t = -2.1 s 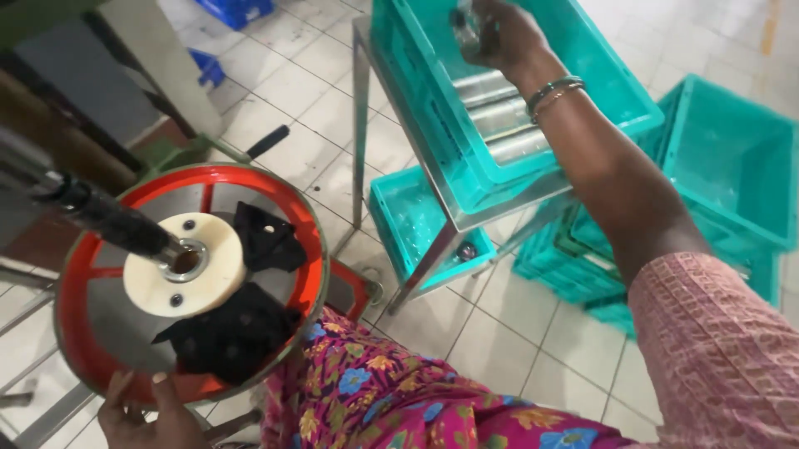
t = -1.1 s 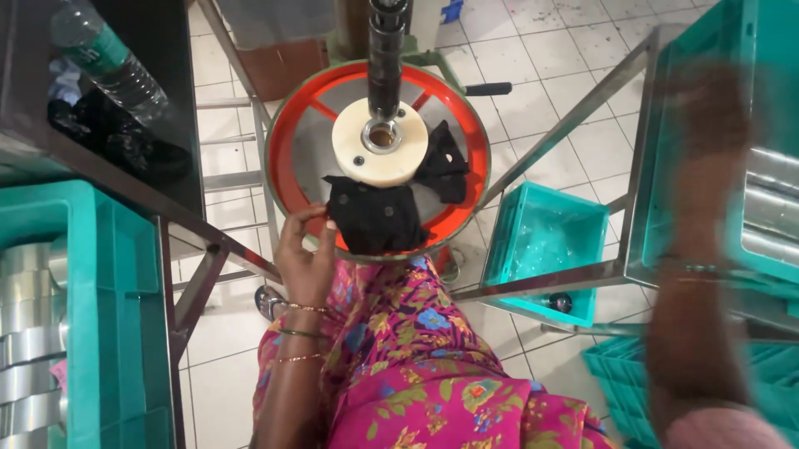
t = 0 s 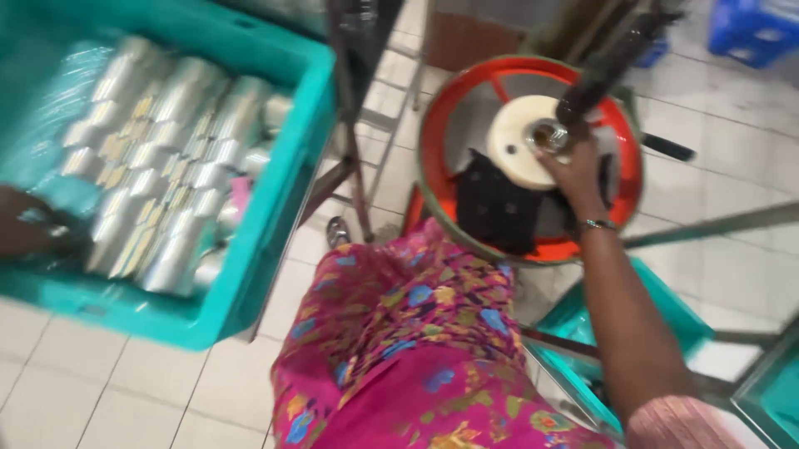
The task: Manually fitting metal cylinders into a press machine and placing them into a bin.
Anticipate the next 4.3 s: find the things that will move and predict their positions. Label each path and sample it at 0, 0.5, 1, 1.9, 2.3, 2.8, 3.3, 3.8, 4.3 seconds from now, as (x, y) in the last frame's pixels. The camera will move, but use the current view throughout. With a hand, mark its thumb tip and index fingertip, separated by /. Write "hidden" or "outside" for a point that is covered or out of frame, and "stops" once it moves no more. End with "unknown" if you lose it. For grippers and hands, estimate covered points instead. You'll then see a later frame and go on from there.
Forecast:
shiny metal cylinder: (547, 137) (528, 139) (527, 143) stops
right hand: (535, 151)/(559, 114) (516, 155)/(545, 120) (518, 158)/(552, 121) (523, 164)/(556, 123) (524, 161)/(559, 122) (524, 161)/(557, 121) (526, 160)/(557, 122) (525, 161)/(558, 121) (523, 162)/(552, 130)

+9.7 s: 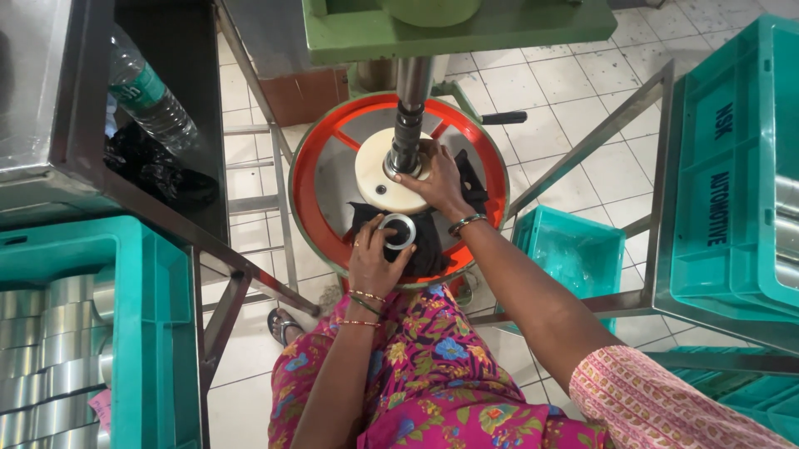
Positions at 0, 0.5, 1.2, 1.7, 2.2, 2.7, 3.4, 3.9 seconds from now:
shiny metal cylinder: (397, 232) (397, 232) (397, 232) (394, 233) (396, 233) (395, 233) (386, 227) (369, 203)
left hand: (411, 247)/(391, 233) (411, 247)/(390, 232) (412, 248)/(390, 233) (411, 247)/(386, 223) (414, 249)/(380, 213) (413, 249)/(381, 214) (410, 238)/(368, 210) (393, 210)/(349, 183)

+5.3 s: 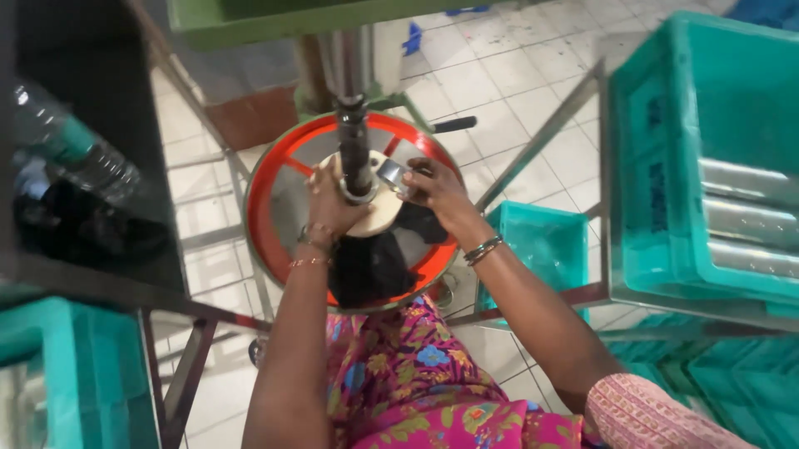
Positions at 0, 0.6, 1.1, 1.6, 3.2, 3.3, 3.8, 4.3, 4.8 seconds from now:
shiny metal cylinder: (397, 177) (718, 78) (663, 136) hidden hidden hidden hidden hidden hidden
shiny metal cylinder: (357, 190) (337, 178) (337, 178) (337, 178) (337, 178) (337, 178) (337, 178) (339, 184) (340, 184)
shiny metal cylinder: hidden hidden hidden hidden hidden outside (339, 260) stops
left hand: (373, 205)/(338, 155) (268, 270)/(226, 254) (251, 277)/(213, 265) (295, 291)/(278, 270) unknown
right hand: (408, 172)/(409, 163) (768, 77)/(742, 68) (671, 131)/(662, 115) unknown

